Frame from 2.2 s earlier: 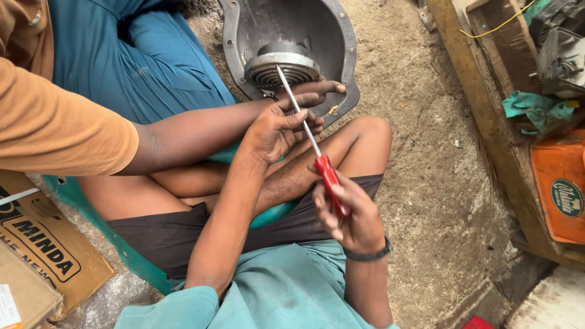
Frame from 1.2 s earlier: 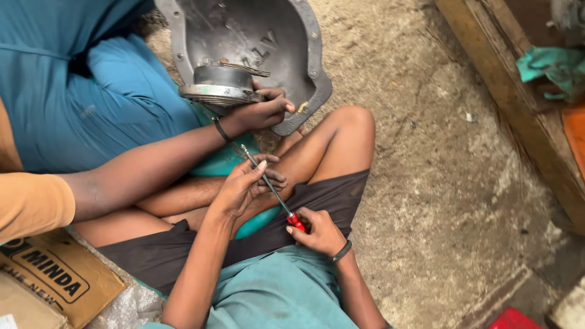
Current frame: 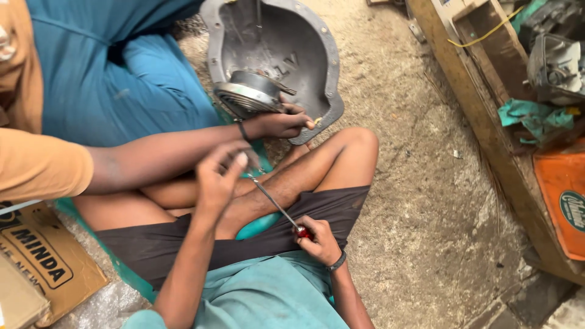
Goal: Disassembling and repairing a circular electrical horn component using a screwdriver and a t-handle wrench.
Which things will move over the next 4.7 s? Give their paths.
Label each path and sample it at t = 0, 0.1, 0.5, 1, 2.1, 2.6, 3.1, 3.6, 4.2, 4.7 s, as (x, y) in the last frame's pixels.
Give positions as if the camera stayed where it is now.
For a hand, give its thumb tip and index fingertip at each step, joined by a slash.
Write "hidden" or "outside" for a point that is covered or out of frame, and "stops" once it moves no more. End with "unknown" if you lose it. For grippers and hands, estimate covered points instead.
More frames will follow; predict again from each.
red-handled screwdriver: (281, 209) (288, 207) (295, 200) (295, 199) (296, 199) (296, 197) (295, 199) (302, 200) (312, 199) (309, 198)
round black horn housing: (251, 93) (251, 93) (242, 96) (248, 103) (247, 105) (247, 102) (247, 105) (241, 96) (238, 117) (233, 88)
left hand: (247, 158)/(249, 149) (218, 124)/(212, 112) (217, 100)/(213, 81) (223, 108)/(225, 91) (222, 111)/(219, 95) (214, 99)/(217, 84) (217, 103)/(224, 85) (211, 95)/(216, 79) (203, 143)/(210, 140) (208, 127)/(215, 119)
right hand: (300, 239)/(295, 230) (303, 236)/(298, 228) (304, 234)/(299, 227) (301, 232)/(297, 226) (301, 231)/(297, 225) (300, 231)/(296, 224) (300, 231)/(295, 223) (302, 229)/(299, 225) (302, 221)/(300, 218) (300, 217)/(298, 214)

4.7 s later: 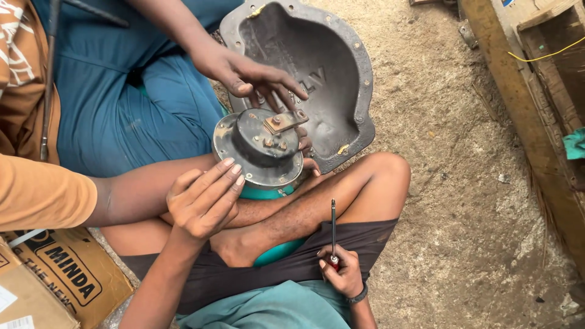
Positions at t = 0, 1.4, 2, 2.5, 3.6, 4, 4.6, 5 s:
red-handled screwdriver: (334, 239) (326, 226) (322, 222) stops
round black horn housing: (261, 146) (279, 25) stops
left hand: (231, 186)/(239, 179) (278, 232)/(274, 222) (277, 229)/(274, 222) (277, 229)/(274, 223) (278, 228)/(274, 223) (279, 228)/(276, 222) (276, 225)/(273, 221) (276, 224)/(272, 220)
right hand: (322, 260)/(321, 256) (318, 259)/(316, 249) (315, 259)/(315, 250) (315, 259)/(314, 250) (314, 253)/(314, 247) stops

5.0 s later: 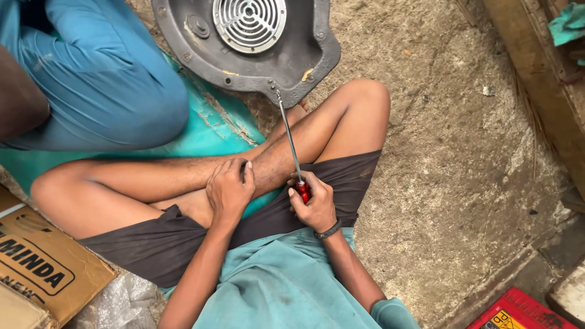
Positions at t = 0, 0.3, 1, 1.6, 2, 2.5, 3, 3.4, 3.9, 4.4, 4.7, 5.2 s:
red-handled screwdriver: (292, 151) (293, 144) (292, 140) (303, 156) (299, 158) (297, 160) (300, 161) (301, 158) (304, 161) (230, 193) (226, 167) (226, 170)
left hand: (247, 165)/(244, 163) (252, 161)/(245, 162) (255, 162)/(248, 159) (279, 49)/(240, 2) (271, 44)/outside outside outside/(292, 20) outside (261, 167)/(258, 158) (275, 163)/(269, 152) (253, 149)/(256, 142) (252, 152)/(254, 145)
right hand: (292, 190)/(292, 176) (291, 184)/(294, 172) (291, 179)/(297, 171) (296, 186)/(301, 176) (292, 186)/(297, 174) (289, 189)/(295, 175) (291, 191)/(298, 177) (291, 190)/(297, 179) (294, 192)/(299, 182) (253, 218)/(253, 209) (247, 198)/(248, 191) (248, 199)/(252, 191)

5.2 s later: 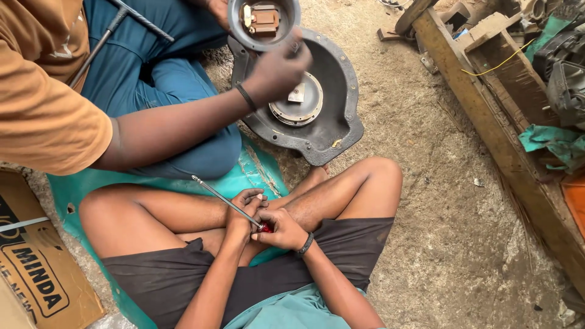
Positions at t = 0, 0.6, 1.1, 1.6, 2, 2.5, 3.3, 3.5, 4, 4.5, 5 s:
red-handled screwdriver: (238, 208) (235, 207) (236, 282) (329, 187) (352, 194) (317, 229) (310, 250) (309, 253) (304, 262) (308, 252) (313, 249)
round black horn housing: (263, 18) (263, 18) (289, 162) (279, 179) (298, 205) (281, 199) (271, 195) (270, 195) (272, 196) (277, 199) (279, 199)
left hand: (260, 196)/(262, 191) (259, 196)/(261, 190) (246, 167)/(264, 164) (238, 138)/(267, 132) (238, 223)/(289, 195) (231, 194)/(272, 182) (236, 188)/(269, 177) (236, 189)/(268, 179) (237, 191)/(266, 182) (247, 197)/(270, 188) (249, 196)/(272, 186)
right hand: (254, 238)/(258, 231) (254, 238)/(257, 230) (267, 284)/(265, 277) (315, 171)/(326, 168) (320, 209)/(335, 205) (299, 243)/(304, 243) (319, 295)/(318, 259) (316, 294)/(315, 259) (315, 302)/(311, 265) (334, 296)/(316, 255) (348, 290)/(321, 248)

